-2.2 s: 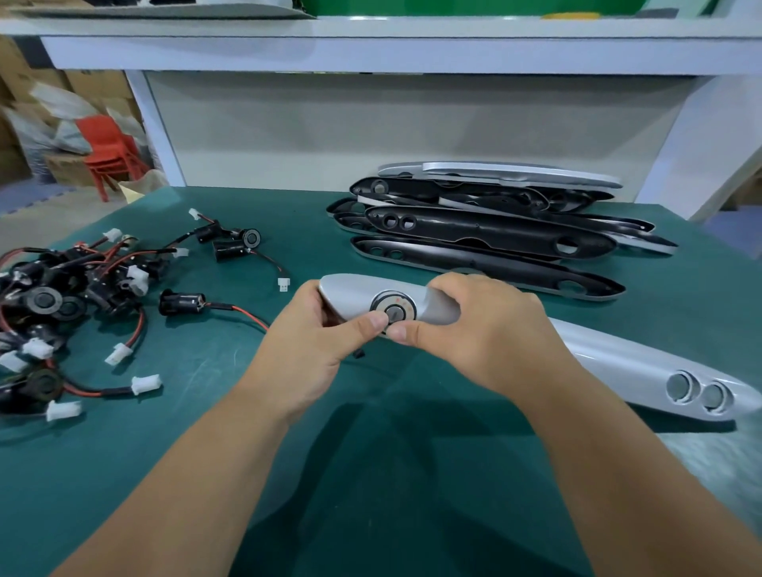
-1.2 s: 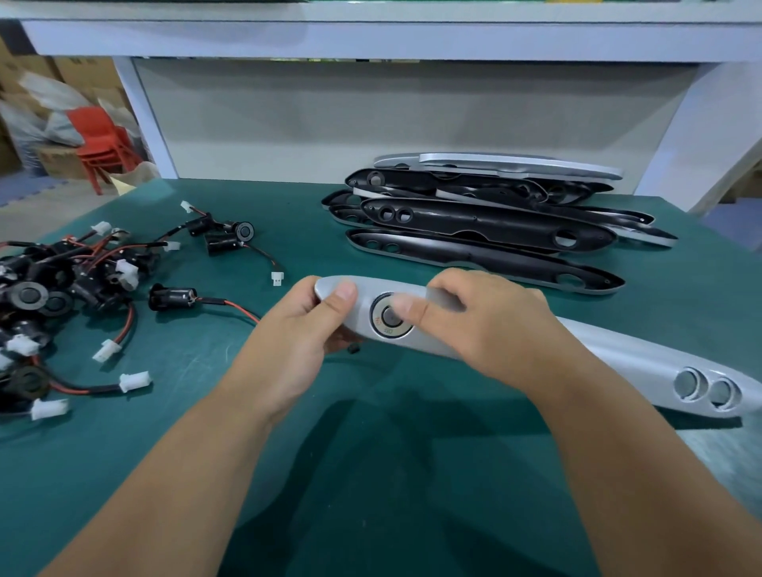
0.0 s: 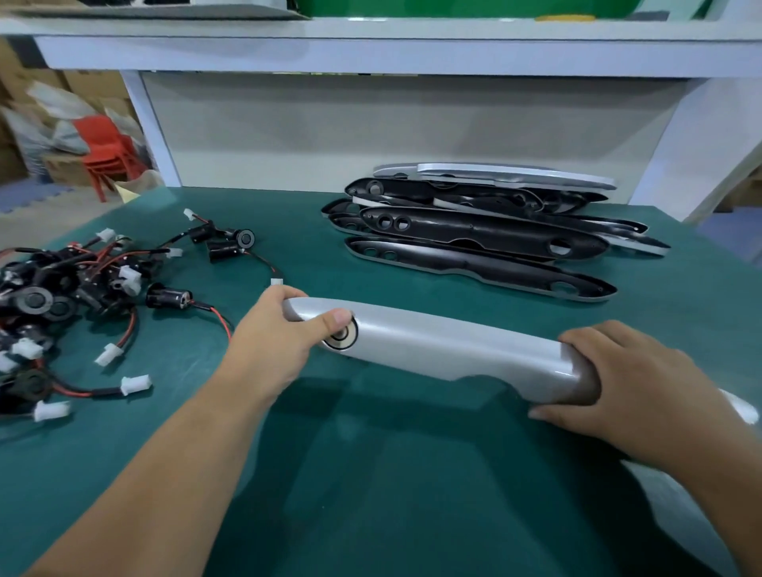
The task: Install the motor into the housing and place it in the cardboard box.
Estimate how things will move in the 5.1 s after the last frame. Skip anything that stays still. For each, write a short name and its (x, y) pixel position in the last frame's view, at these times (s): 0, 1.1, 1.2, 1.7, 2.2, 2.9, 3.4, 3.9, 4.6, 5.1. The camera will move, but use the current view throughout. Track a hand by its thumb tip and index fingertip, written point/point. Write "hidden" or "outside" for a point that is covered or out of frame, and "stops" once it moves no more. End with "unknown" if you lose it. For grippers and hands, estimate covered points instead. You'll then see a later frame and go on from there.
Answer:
silver plastic housing: (512, 355) hidden hidden outside hidden hidden hidden hidden hidden hidden
silver plastic housing: (479, 267) (479, 267) (479, 267) (479, 267) (479, 267) (470, 250) (536, 202) (432, 362) (480, 305) (482, 289)
black cylindrical motor with wires: (339, 331) hidden hidden outside hidden hidden hidden hidden hidden hidden
black cylindrical motor with wires: (169, 297) (169, 297) (169, 297) (169, 297) (169, 297) (169, 297) (169, 297) (169, 297) (180, 276) (259, 267)

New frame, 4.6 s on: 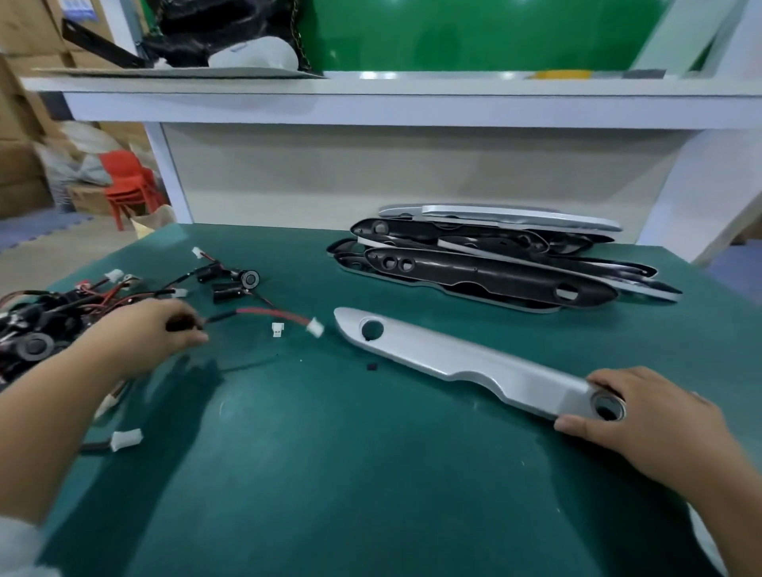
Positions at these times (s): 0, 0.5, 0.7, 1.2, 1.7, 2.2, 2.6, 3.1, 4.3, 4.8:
silver plastic housing: (482, 366) (483, 352) (443, 373) (451, 368) (449, 379) (526, 414) (538, 414) (541, 422) (566, 433) (566, 439)
black cylindrical motor with wires: (181, 322) (258, 318) (280, 327) (310, 335) (304, 343) (371, 375) (390, 379) (388, 387) (401, 397) (400, 396)
left hand: (208, 335)/(198, 324) (278, 325)/(265, 298) (311, 294)/(297, 275) (322, 328)/(326, 303) (276, 331)/(288, 320) (342, 364)/(349, 344) (359, 367)/(365, 346) (370, 386)/(355, 356) (366, 371)/(364, 378) (359, 363)/(363, 378)
right hand: (557, 414)/(574, 377) (554, 407)/(580, 372) (524, 423)/(553, 375) (532, 421)/(561, 380) (563, 450)/(566, 391) (378, 389)/(362, 342) (347, 391)/(401, 351) (375, 412)/(378, 354) (375, 420)/(440, 388) (372, 410)/(446, 401)

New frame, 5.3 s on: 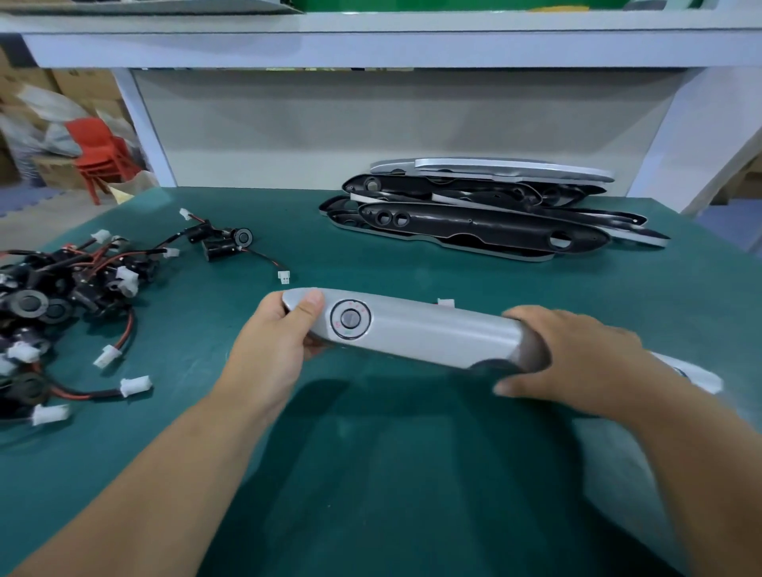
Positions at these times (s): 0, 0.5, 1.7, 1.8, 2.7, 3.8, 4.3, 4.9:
silver plastic housing: (482, 226) (482, 226) hidden hidden hidden (471, 240) (438, 251) (415, 416)
black cylindrical motor with wires: (350, 319) (341, 327) hidden hidden outside hidden hidden hidden
left hand: (315, 289)/(325, 296) (336, 310)/(319, 304) unknown
right hand: (484, 385)/(496, 312) (579, 410)/(600, 365) unknown

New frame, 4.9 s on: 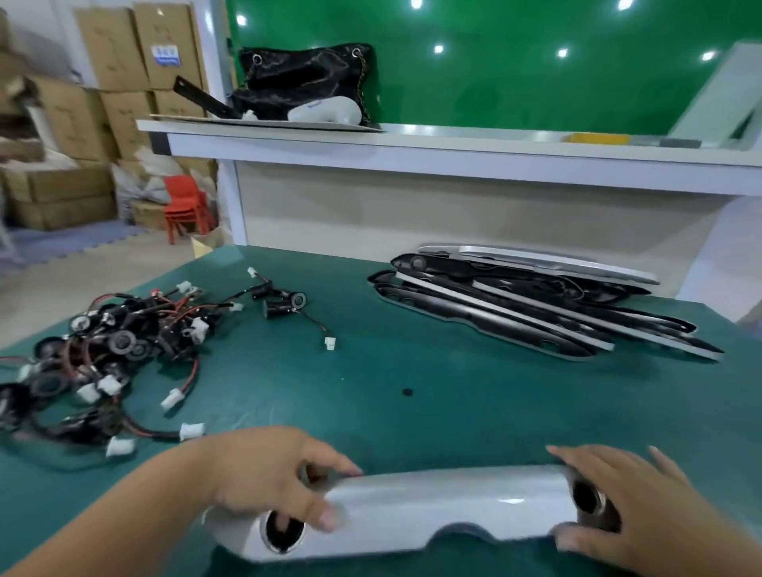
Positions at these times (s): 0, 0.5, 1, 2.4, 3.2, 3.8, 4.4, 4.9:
silver plastic housing: (441, 507) (472, 458) (508, 433) (493, 417) (509, 406) (566, 450) (573, 454) (578, 456)
black cylindrical motor with wires: hidden (209, 373) (230, 356) (323, 359) (359, 366) (412, 401) (415, 409) (416, 412)
left hand: (345, 521)/(374, 476) (220, 384)/(228, 371) (234, 357)/(226, 344) (338, 363)/(342, 329) (357, 336)/(331, 294) (413, 380)/(399, 360) (417, 406)/(410, 365) (412, 398)/(407, 371)
right hand: (564, 549)/(530, 427) (599, 519)/(582, 460) (621, 496)/(634, 464) (604, 458)/(642, 423) (626, 458)/(655, 421) (411, 419)/(428, 378) (415, 399)/(429, 382) (409, 399)/(434, 390)

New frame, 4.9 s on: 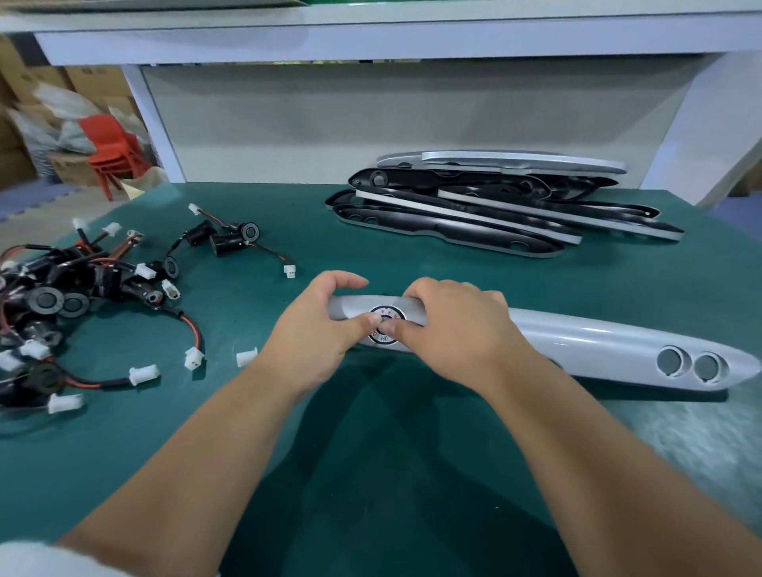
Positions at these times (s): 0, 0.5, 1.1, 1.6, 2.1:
silver plastic housing: (550, 340) (525, 340) (527, 360) hidden hidden
black cylindrical motor with wires: (385, 324) (385, 336) (387, 356) outside hidden
left hand: (380, 310)/(371, 283) (385, 340)/(363, 287) (377, 335)/(358, 297) outside unknown
right hand: (375, 310)/(402, 300) (522, 373)/(530, 319) (645, 411)/(665, 335) unknown

